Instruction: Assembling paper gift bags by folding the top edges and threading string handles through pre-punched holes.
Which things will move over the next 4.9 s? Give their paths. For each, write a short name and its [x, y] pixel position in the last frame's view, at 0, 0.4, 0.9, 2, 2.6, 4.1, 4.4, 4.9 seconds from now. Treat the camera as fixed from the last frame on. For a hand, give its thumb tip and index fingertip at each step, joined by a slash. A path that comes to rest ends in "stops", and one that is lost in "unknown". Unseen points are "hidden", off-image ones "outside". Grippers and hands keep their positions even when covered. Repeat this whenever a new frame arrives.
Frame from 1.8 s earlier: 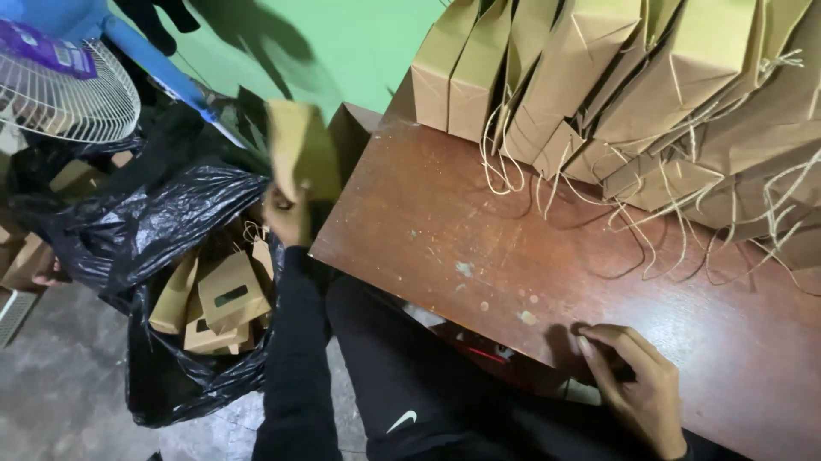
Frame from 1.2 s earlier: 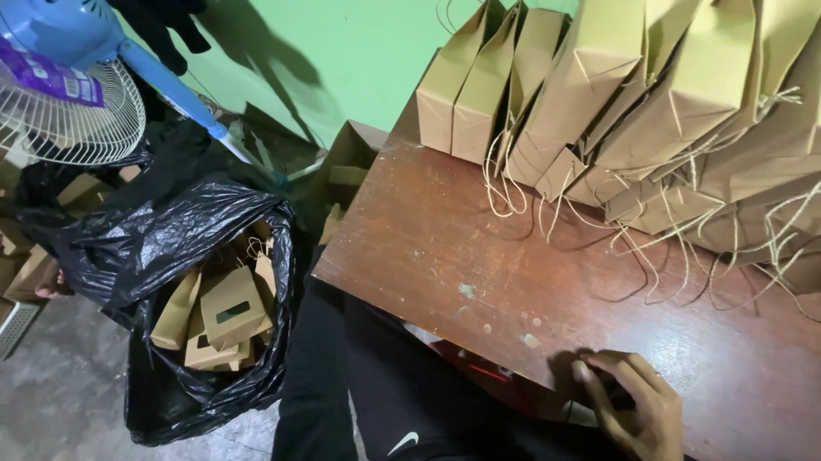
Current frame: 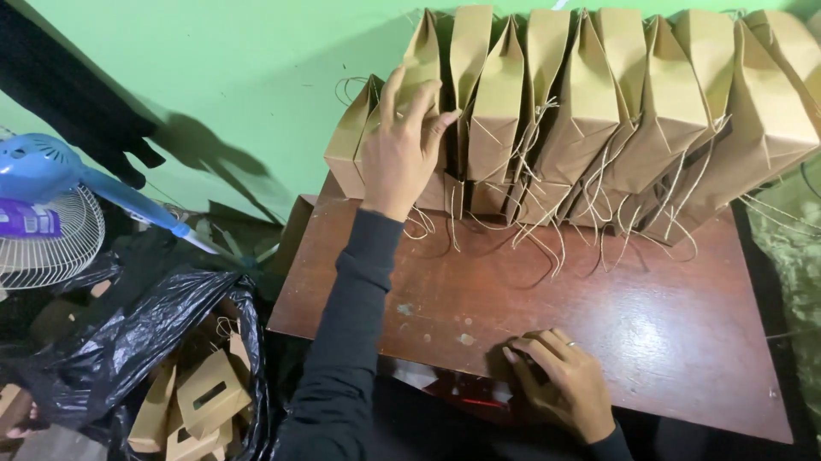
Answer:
kraft paper gift bag with window and string handles: [421, 79] [409, 101] [345, 133] [551, 369] [544, 387] [535, 365] [543, 365] [543, 362]
left hand: [452, 115]/[435, 86] [398, 100]/[395, 74] [253, 210]/[263, 176] [497, 365]/[473, 314] [496, 375]/[499, 369] [476, 336]/[488, 347] [493, 346]/[493, 353] [498, 351]/[501, 350]
right hand: [514, 353]/[513, 344] [513, 354]/[515, 346] [509, 357]/[514, 345] [593, 379]/[584, 355] [613, 384]/[594, 364] [657, 354]/[644, 354] [696, 351]/[671, 370] [607, 381]/[589, 378]

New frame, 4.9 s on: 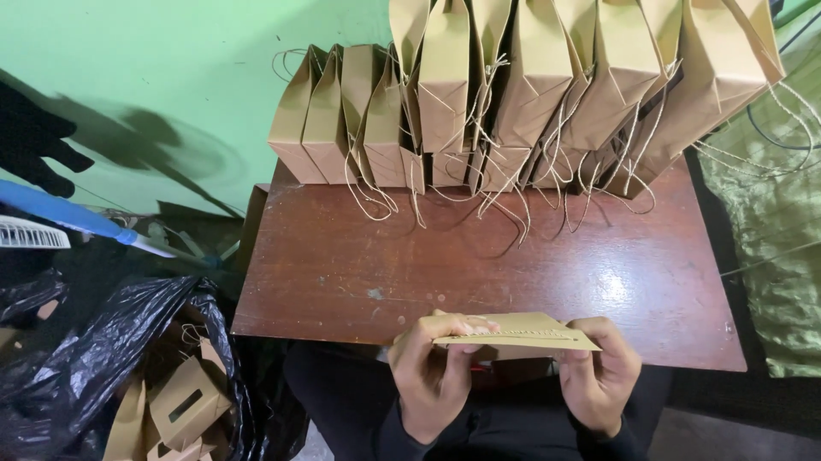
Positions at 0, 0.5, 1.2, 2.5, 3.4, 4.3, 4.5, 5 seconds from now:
kraft paper gift bag with window and string handles: [517, 333] [519, 336] [509, 334] [516, 325] [507, 323] [510, 345] [513, 345] [514, 353]
left hand: [467, 336]/[471, 333] [469, 336]/[475, 341] [486, 405]/[488, 348] [490, 379]/[508, 323] [478, 380]/[487, 312] [466, 377]/[479, 334] [471, 375]/[483, 335] [478, 366]/[487, 337]
right hand: [579, 346]/[562, 344] [587, 326]/[586, 318] [508, 382]/[534, 341] [530, 374]/[521, 353] [513, 369]/[525, 348] [586, 344]/[573, 356] [584, 340]/[586, 361] [585, 369]/[576, 357]

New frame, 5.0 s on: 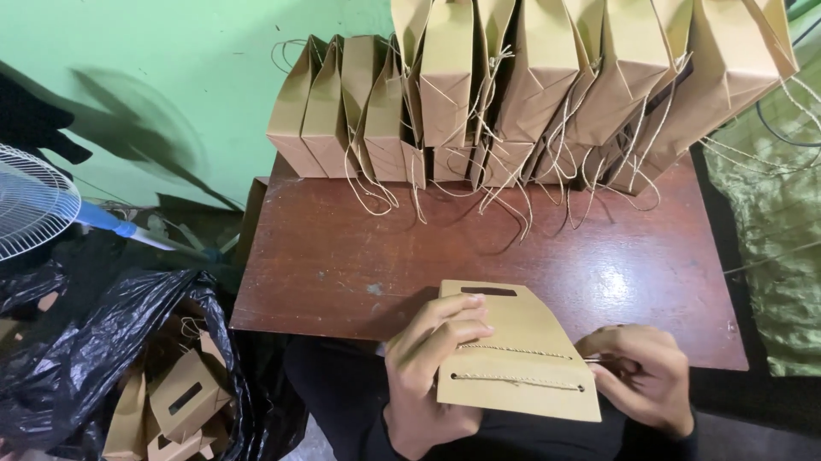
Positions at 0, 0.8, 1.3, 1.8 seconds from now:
kraft paper gift bag with window and string handles: [516, 350] [517, 348] [530, 340] [516, 328]
left hand: [479, 363]/[489, 334] [485, 366]/[488, 362] [480, 425]/[494, 379] [511, 344]/[495, 302]
right hand: [587, 366]/[578, 354] [589, 324]/[578, 345] [590, 296]/[583, 323] [602, 304]/[594, 331]

